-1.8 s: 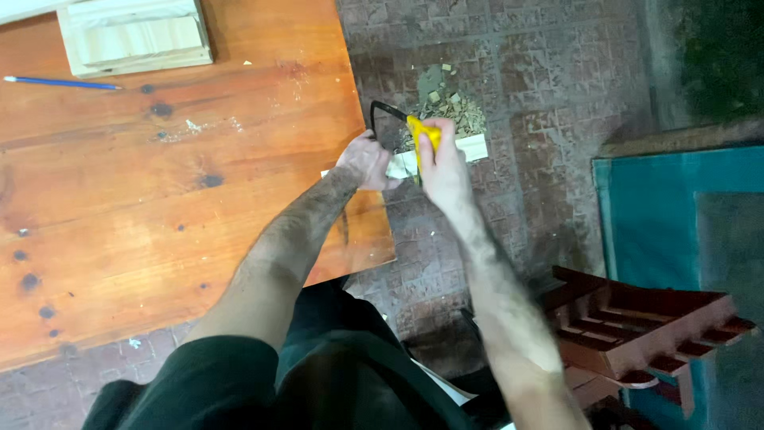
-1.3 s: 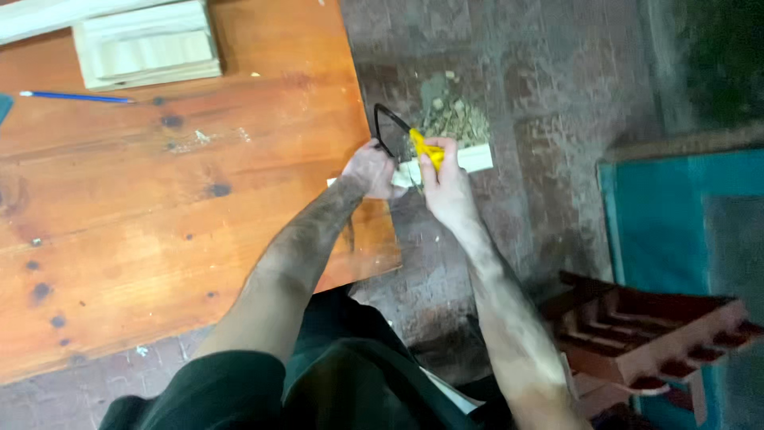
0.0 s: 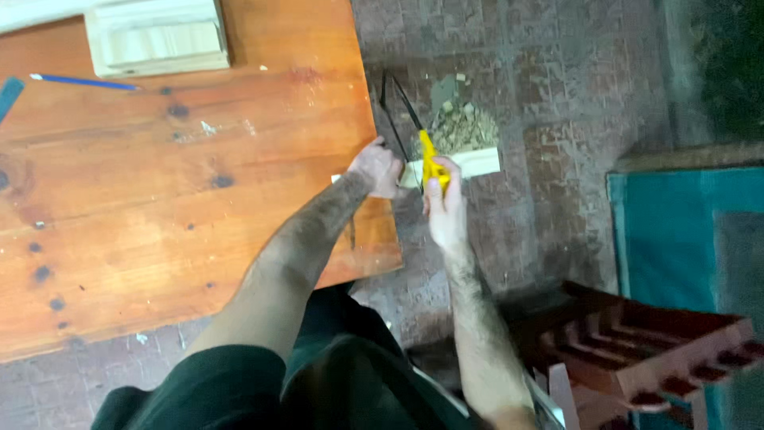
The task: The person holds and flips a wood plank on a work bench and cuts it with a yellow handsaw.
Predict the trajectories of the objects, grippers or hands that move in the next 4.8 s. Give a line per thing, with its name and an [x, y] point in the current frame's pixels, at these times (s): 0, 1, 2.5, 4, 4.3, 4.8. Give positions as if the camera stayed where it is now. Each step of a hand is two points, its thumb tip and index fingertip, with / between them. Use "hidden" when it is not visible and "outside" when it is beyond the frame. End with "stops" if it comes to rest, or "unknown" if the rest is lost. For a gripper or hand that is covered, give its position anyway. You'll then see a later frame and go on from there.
yellow-handled hacksaw: [425, 139] [460, 207] [443, 183] [447, 177] [450, 187] [450, 186]
right hand: [433, 185]/[438, 167] [472, 261]/[477, 241] [437, 235]/[450, 213] [445, 233]/[454, 211] [450, 243]/[462, 221] [447, 238]/[458, 218]

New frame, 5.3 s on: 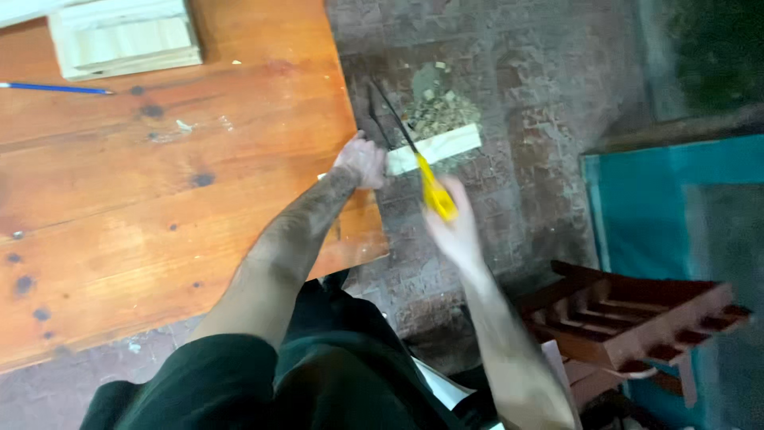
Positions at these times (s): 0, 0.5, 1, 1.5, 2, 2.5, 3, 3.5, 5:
yellow-handled hacksaw: [421, 162] [426, 122] [410, 120] [424, 145] [423, 155] [400, 125] [419, 163] [421, 156] [471, 152]
pale wood plank: [403, 159] [403, 158] [405, 159] [405, 154] [402, 156] [397, 151] [402, 154] [404, 155] [365, 151]
left hand: [393, 177]/[377, 166] [402, 176]/[379, 163] [395, 174]/[382, 166] [389, 156]/[381, 165] [387, 170]/[376, 164] [390, 180]/[382, 170] [393, 186]/[379, 173] [394, 172]/[378, 166] [374, 164]/[365, 140]
right hand: [430, 216]/[435, 187] [439, 139]/[441, 122] [423, 134]/[426, 119] [439, 184]/[444, 160] [430, 197]/[442, 176] [412, 180]/[421, 163] [429, 222]/[438, 200] [424, 211]/[434, 191] [469, 208]/[483, 180]

